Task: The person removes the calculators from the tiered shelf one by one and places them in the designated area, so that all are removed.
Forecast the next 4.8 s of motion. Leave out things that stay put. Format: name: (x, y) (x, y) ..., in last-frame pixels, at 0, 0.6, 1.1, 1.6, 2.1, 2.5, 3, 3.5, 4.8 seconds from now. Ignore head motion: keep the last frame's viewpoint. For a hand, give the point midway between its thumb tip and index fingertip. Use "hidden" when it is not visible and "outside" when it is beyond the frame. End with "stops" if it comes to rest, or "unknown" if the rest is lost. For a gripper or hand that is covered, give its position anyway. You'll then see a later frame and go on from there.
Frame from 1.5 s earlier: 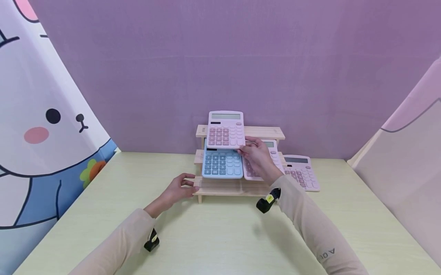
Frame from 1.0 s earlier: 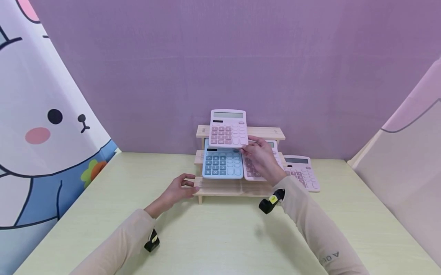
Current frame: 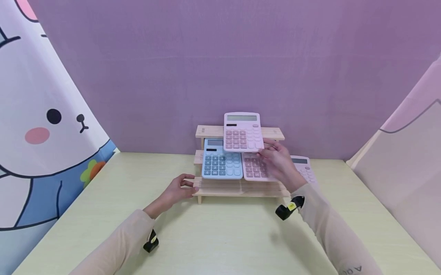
pink calculator: (243, 132) (257, 134) (271, 135) (284, 135) (298, 138) (306, 140) (313, 145) (318, 156) (329, 170)
right hand: (259, 145) (274, 148) (287, 150) (301, 151) (316, 153) (325, 157) (333, 164) (336, 172) (349, 186)

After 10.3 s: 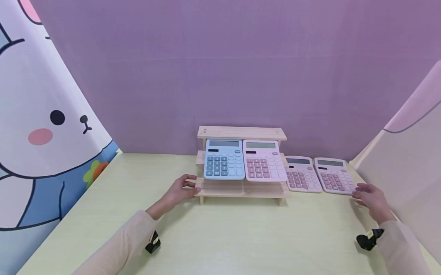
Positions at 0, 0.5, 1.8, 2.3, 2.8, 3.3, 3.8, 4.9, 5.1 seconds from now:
right hand: (355, 190) (344, 190) (313, 188) (301, 185) (291, 183) (285, 179) (283, 175) stops

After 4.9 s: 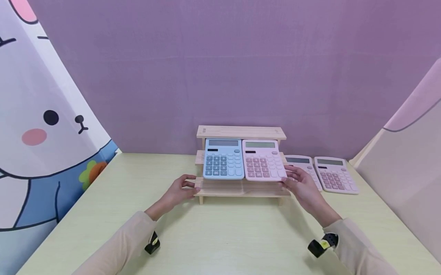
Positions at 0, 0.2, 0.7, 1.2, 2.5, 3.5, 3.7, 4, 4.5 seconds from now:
pink calculator: (264, 160) (264, 160) (264, 160) (264, 161) (275, 160) (295, 164) (300, 165) (306, 167) (315, 171)
right hand: (283, 174) (283, 174) (284, 174) (284, 175) (294, 175) (315, 181) (320, 182) (327, 184) (337, 189)

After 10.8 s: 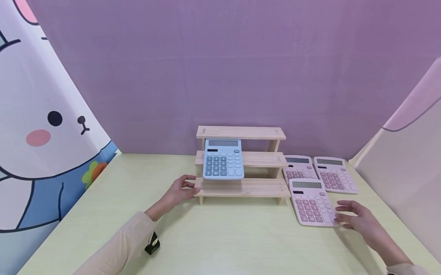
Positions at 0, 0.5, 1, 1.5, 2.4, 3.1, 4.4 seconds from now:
right hand: (336, 211) (323, 205) (307, 198) (291, 192) (263, 186) (246, 179) (240, 173)

